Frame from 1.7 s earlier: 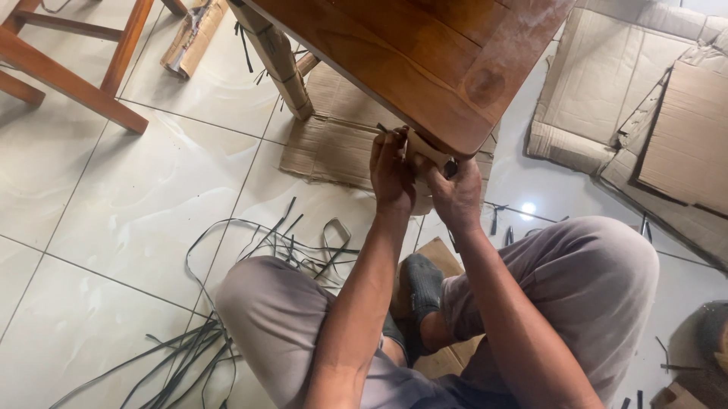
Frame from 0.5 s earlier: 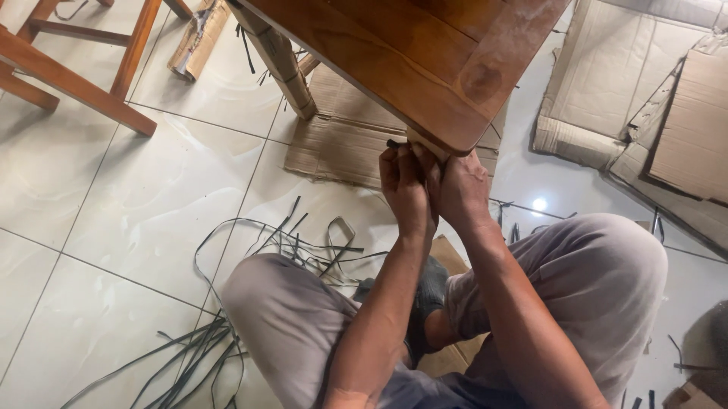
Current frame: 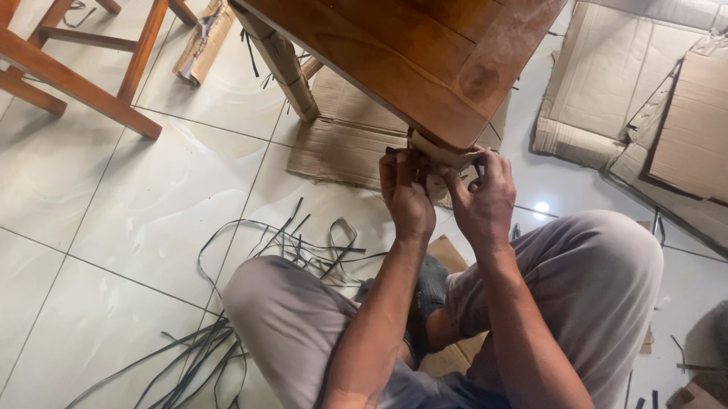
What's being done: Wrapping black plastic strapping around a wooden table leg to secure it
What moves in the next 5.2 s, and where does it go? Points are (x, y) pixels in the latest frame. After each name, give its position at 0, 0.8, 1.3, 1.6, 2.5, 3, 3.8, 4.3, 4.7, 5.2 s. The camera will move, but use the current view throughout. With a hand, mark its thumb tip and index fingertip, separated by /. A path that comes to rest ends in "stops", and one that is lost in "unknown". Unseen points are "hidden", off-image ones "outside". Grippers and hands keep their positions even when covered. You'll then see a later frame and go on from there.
black plastic strap: (405, 153) (429, 162) (445, 168) (452, 165) (452, 170) (453, 170) (447, 168) (446, 178) (448, 181) (451, 169)
left hand: (403, 152)/(405, 160) (417, 165)/(425, 175) (448, 173)/(449, 174) (456, 172)/(457, 168) (454, 173)/(461, 166) (450, 176)/(433, 162) (451, 168)/(434, 177) (458, 174)/(431, 160) (454, 186)/(444, 185) (427, 169)/(433, 176)
right hand: (439, 167)/(471, 148) (438, 164)/(470, 166) (449, 175)/(449, 170) (456, 183)/(453, 177) (460, 184)/(456, 181) (459, 171)/(459, 167) (458, 176)/(455, 171) (453, 183)/(450, 188) (455, 181)/(453, 187) (460, 169)/(464, 159)

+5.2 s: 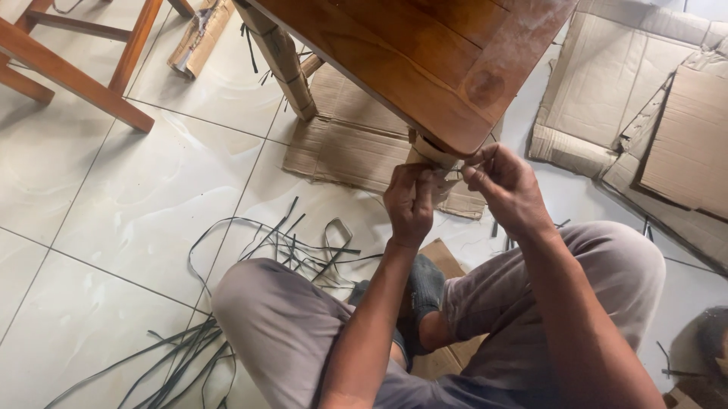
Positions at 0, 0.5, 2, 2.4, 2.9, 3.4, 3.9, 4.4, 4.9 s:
black plastic strap: (450, 170) (441, 159) (439, 158) (439, 163) (434, 156) (435, 159) (437, 162) (434, 159) (432, 158)
left hand: (427, 169)/(433, 177) (408, 165)/(420, 172) (405, 152)/(418, 170) (435, 173)/(445, 191) (402, 157)/(416, 170) (406, 149)/(421, 162) (443, 183)/(446, 195) (442, 177)/(444, 186) (435, 163)/(431, 167)
right hand: (459, 170)/(464, 161) (452, 151)/(461, 151) (463, 152)/(463, 155) (460, 149)/(458, 152) (459, 149)/(456, 148) (459, 179)/(444, 165) (446, 174)/(441, 161) (438, 166)/(436, 163) (439, 169)/(436, 163)

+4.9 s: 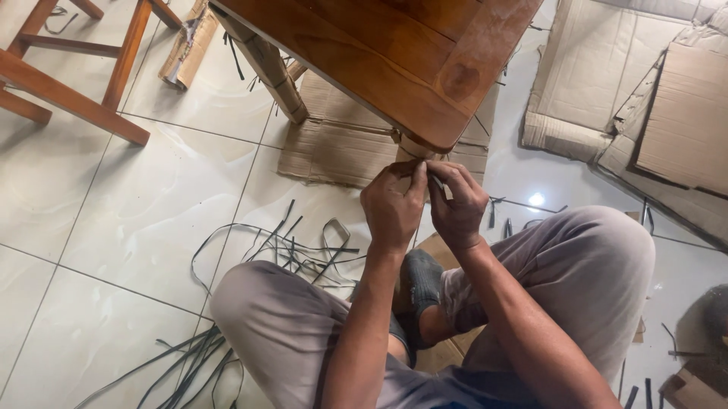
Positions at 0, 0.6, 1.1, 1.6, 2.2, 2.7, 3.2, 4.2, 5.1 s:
black plastic strap: (421, 159) (431, 160) (421, 157) (420, 159) (418, 159) (420, 158) (427, 162) (427, 163) (421, 181)
left hand: (424, 164)/(420, 168) (423, 164)/(418, 165) (421, 163)/(417, 162) (421, 170)/(424, 166) (419, 168)/(417, 163) (421, 163)/(417, 161) (416, 158)/(415, 158) (420, 159)/(414, 162) (426, 192)/(409, 155)
right hand: (429, 170)/(424, 164) (433, 167)/(444, 162) (428, 165)/(426, 158) (424, 170)/(423, 162) (426, 170)/(423, 164) (427, 169)/(425, 162) (443, 161)/(454, 154) (447, 184)/(446, 183) (412, 200)/(423, 166)

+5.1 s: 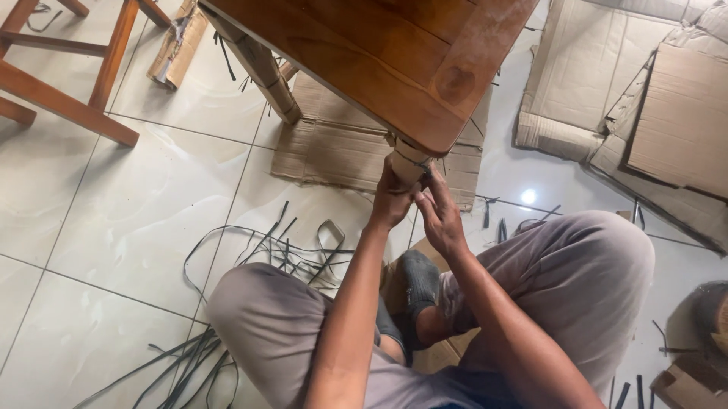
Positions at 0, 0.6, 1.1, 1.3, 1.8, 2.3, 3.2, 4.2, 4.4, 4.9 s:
black plastic strap: (333, 252) (333, 252) (328, 249) (334, 230) (355, 247) (336, 275) (315, 257) (403, 233) (445, 220) (463, 199)
left hand: (431, 188)/(414, 151) (385, 243)/(374, 231) (357, 256)/(342, 242) (366, 241)/(355, 224) (362, 255)/(360, 253) (300, 285)/(295, 278) (318, 255)/(312, 250) (408, 217)/(406, 217) (415, 205)/(390, 187) (438, 173)/(409, 152)
right hand: (418, 196)/(429, 162) (415, 195)/(437, 171) (425, 200)/(448, 181) (442, 202)/(456, 193) (396, 240)/(400, 232) (366, 264)/(369, 254) (354, 263)/(355, 260) (409, 230)/(409, 229) (448, 213)/(449, 217) (466, 200)/(465, 194)

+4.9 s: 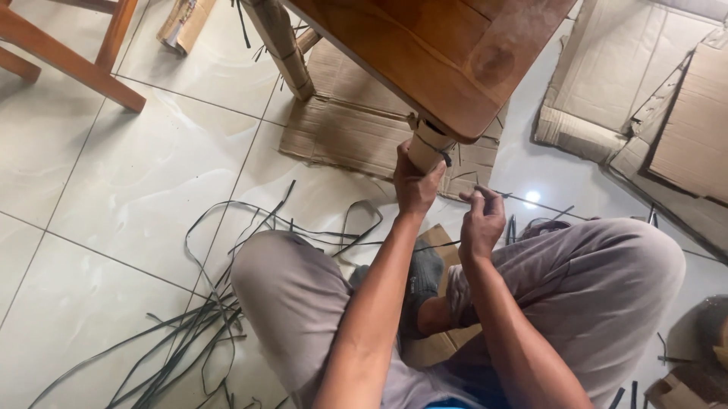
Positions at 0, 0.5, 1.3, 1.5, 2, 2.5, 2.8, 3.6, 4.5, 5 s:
black plastic strap: (477, 193) (443, 182) (411, 173) (393, 136) (384, 144) (398, 176) (399, 179) (411, 182) (410, 188) (410, 190)
left hand: (451, 165)/(422, 141) (428, 160)/(421, 148) (414, 178)/(414, 142) (400, 137)/(417, 136) (406, 140)/(404, 139) (395, 167)/(394, 169) (408, 170)/(407, 174) (416, 181)/(413, 187) (410, 194)/(411, 193) (413, 207)/(412, 202)
right hand: (479, 193)/(478, 187) (418, 174)/(441, 146) (413, 174)/(437, 155) (412, 174)/(432, 152) (410, 173)/(429, 155) (416, 176)/(436, 159) (421, 173)/(443, 157) (415, 201)/(412, 194) (421, 197)/(418, 191) (410, 190)/(411, 187)

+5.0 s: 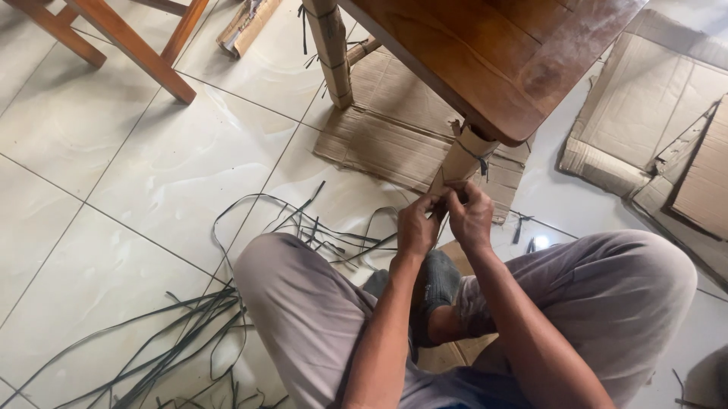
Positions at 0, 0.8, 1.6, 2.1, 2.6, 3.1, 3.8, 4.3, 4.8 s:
black plastic strap: (444, 191) (449, 197) (451, 188) (449, 187) (453, 190) (451, 191) (450, 181) (456, 180) (458, 184)
left hand: (446, 207)/(445, 202) (444, 209)/(445, 202) (446, 183)/(449, 185) (442, 176)/(453, 186) (455, 191)/(459, 191) (450, 203)/(453, 195) (433, 175)/(432, 178) (435, 182)/(442, 174) (443, 207)/(456, 190)
right hand: (445, 190)/(445, 188) (456, 200)/(452, 194) (455, 196)/(456, 194) (455, 192)/(453, 194) (457, 194)/(458, 201) (457, 198)/(459, 202) (468, 200)/(461, 192) (473, 196)/(465, 187) (472, 194)/(465, 187)

